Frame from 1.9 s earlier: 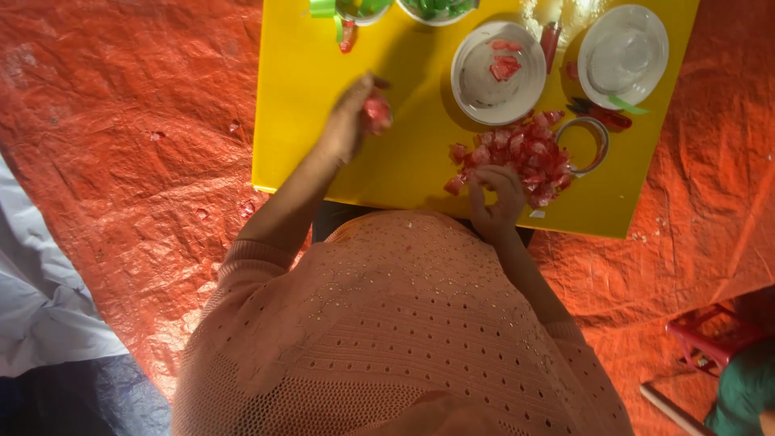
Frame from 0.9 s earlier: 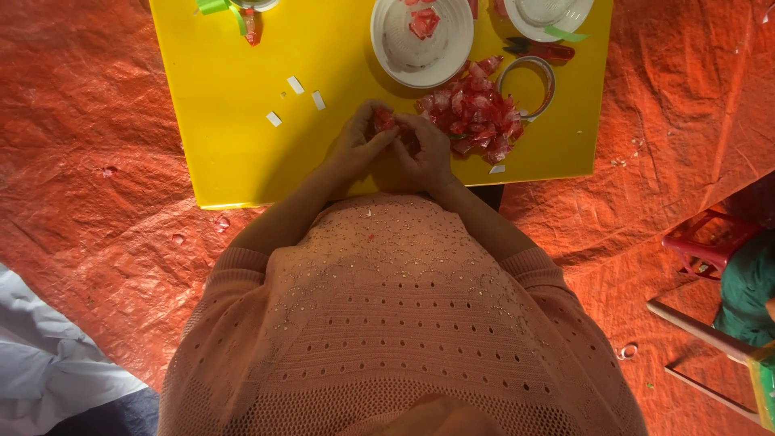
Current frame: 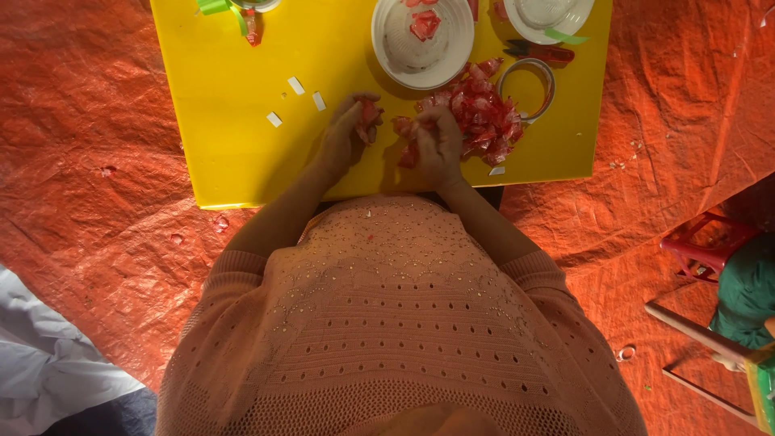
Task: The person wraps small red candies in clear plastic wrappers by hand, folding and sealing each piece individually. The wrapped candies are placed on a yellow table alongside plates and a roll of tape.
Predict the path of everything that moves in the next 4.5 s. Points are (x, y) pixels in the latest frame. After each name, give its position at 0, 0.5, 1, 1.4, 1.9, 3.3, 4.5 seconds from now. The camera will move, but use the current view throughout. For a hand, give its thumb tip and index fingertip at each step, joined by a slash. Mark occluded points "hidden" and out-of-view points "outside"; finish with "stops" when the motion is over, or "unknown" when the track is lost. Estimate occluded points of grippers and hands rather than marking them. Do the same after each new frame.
small cluster of red wrapped candies: (368, 117) (382, 122) (384, 123) (387, 124) (387, 126) (382, 123) (377, 135)
left hand: (367, 107)/(376, 98) (383, 128)/(388, 107) (385, 129)/(392, 112) (387, 131)/(394, 110) (371, 115)/(381, 103) (382, 130)/(385, 125) (382, 146)/(376, 146)
right hand: (418, 127)/(413, 119) (397, 125)/(402, 127) (388, 130)/(394, 119) (396, 129)/(397, 113) (400, 134)/(395, 113) (388, 135)/(390, 122) (373, 153)/(382, 140)

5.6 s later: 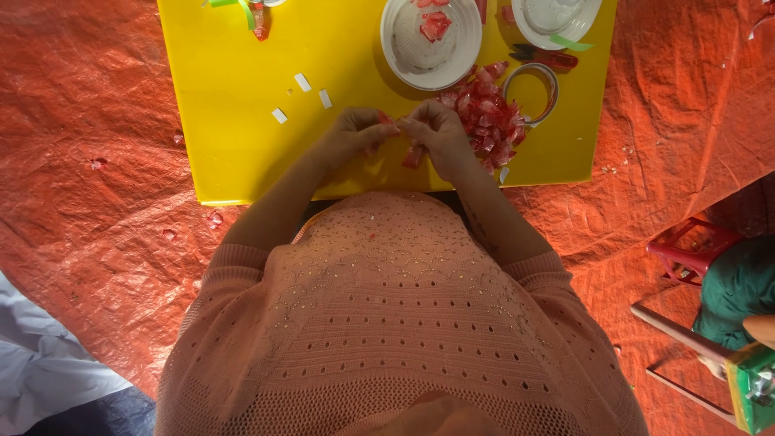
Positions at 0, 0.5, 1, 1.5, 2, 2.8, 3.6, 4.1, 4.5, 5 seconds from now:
small cluster of red wrapped candies: (386, 124) (385, 132) (371, 109) (387, 122) (385, 120) (382, 127) (385, 128) (386, 124) (385, 122) (383, 134)
left hand: (390, 127)/(390, 134) (398, 147)/(390, 133) (371, 113)/(375, 90) (384, 125)/(386, 100) (388, 131)/(389, 109) (387, 140)/(390, 121) (387, 141)/(395, 123) (391, 137)/(390, 122) (388, 130)/(388, 110) (388, 138)/(389, 119)
right hand: (404, 122)/(409, 124) (390, 136)/(394, 138) (422, 132)/(422, 122) (419, 123)/(418, 112) (384, 136)/(399, 126) (384, 143)/(393, 137) (376, 152)/(405, 140) (382, 144)/(396, 132) (389, 135)/(396, 120) (386, 146)/(389, 133)

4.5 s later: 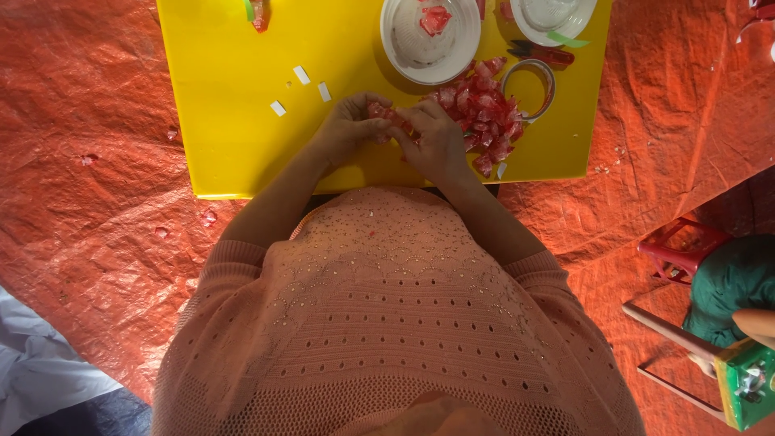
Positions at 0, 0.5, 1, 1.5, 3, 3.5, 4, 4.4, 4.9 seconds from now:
small cluster of red wrapped candies: (385, 116) (384, 128) (380, 131) (384, 122) (380, 121) (402, 121) hidden hidden hidden
bunch of red wrapped candies: (483, 117) (483, 117) (483, 117) (483, 117) (483, 117) (466, 123) (472, 111) (461, 114) (461, 114)
left hand: (389, 125)/(388, 105) (388, 132)/(389, 114) (389, 138)/(391, 120) (388, 133)/(397, 97) (382, 129)/(379, 115) (398, 123)/(393, 106) (459, 129)/(465, 123) (326, 52)/(322, 41) (266, 21)/(261, 13)
right hand: (390, 129)/(396, 114) (387, 140)/(390, 126) (402, 135)/(396, 133) (445, 133)/(423, 101) (424, 118)/(418, 113) (507, 102)/(502, 92) (502, 101)/(502, 99) (465, 106)/(478, 85) (455, 118)/(487, 91)

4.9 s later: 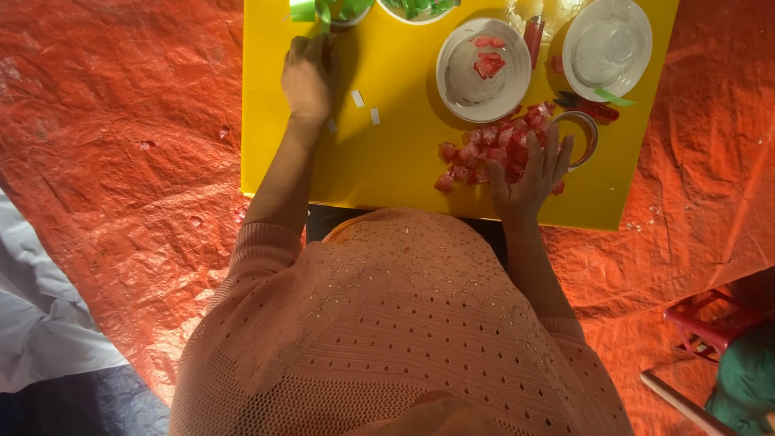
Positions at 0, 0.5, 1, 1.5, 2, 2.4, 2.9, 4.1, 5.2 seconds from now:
bunch of red wrapped candies: (494, 151) (494, 151) (504, 154) (505, 155) (495, 154) (493, 158) (469, 167) (324, 92) (333, 86)
left hand: (332, 49)/(329, 42) (352, 67)/(346, 48) (486, 196)/(491, 143) (497, 191)/(499, 138) (486, 189)/(483, 142) (495, 175)/(494, 137) (470, 160)/(478, 138) (311, 66)/(313, 63) (475, 222)/(475, 211)
right hand: (491, 158)/(526, 138) (537, 171)/(586, 140) (500, 184)/(551, 147) (495, 179)/(542, 148) (489, 177)/(526, 151) (495, 168)/(515, 149) (470, 175)/(477, 158) (335, 77)/(328, 56) (490, 138)/(517, 118)

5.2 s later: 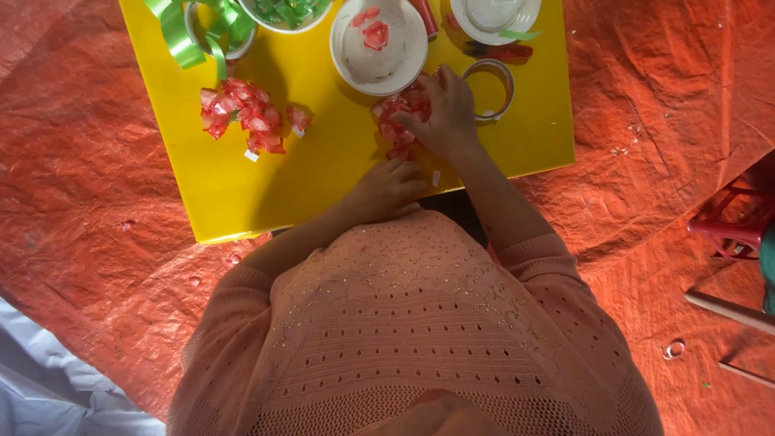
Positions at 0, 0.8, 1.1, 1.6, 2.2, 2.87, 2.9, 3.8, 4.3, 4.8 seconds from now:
roll of tape: (486, 90) (454, 121) (421, 113) (334, 111) (337, 115) (290, 111) (285, 110) (363, 77) (493, 93) (487, 93)
bunch of red wrapped candies: (403, 115) (369, 118) (369, 118) (369, 118) (369, 118) (369, 118) (369, 118) (369, 118) (394, 116) (380, 106)
left hand: (418, 196)/(414, 184) (315, 133)/(311, 142) (278, 121)/(279, 121) (289, 142)/(287, 131) (334, 125)/(322, 91) (275, 120)/(272, 96) (270, 119)/(265, 96) (231, 113)/(210, 93) (397, 135)/(392, 110) (443, 139)/(441, 99)
right hand: (396, 109)/(420, 81) (395, 141)/(392, 112) (383, 127)/(377, 116) (286, 141)/(278, 115) (350, 152)/(340, 137) (321, 136)/(295, 135) (318, 137)/(295, 137) (357, 124)/(354, 119) (480, 116)/(481, 111) (476, 115)/(477, 114)

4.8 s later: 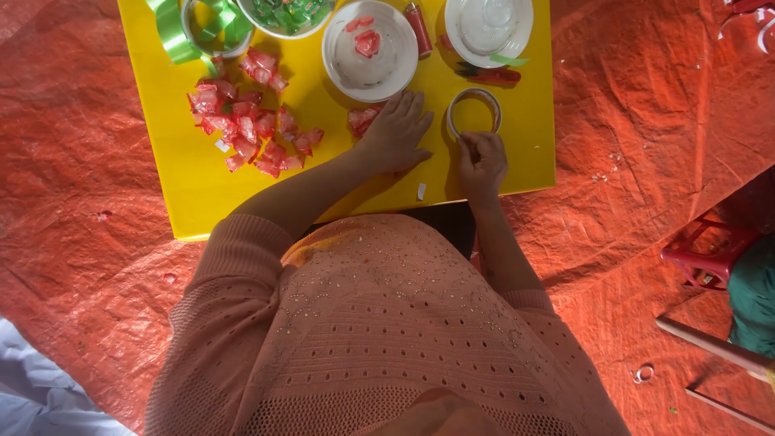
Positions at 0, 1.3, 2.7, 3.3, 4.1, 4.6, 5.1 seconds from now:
white bowl with red scraps: (369, 51) (369, 51) (369, 51) (357, 57) (374, 74) (384, 115) (388, 120)
bunch of red wrapped candies: (369, 121) (317, 139) (270, 137) (263, 150) stops
left hand: (429, 157)/(430, 119) (389, 173)/(392, 162) (324, 146)/(322, 134) (356, 159)/(351, 149) (368, 152)/(360, 134) (343, 154)/(346, 152) (348, 159)/(340, 138)
right hand: (462, 137)/(463, 135) (458, 136)/(460, 135) (440, 130)/(440, 127) (376, 87)/(409, 55) (390, 109)/(421, 75) (406, 146)/(434, 117) (411, 158)/(437, 129)

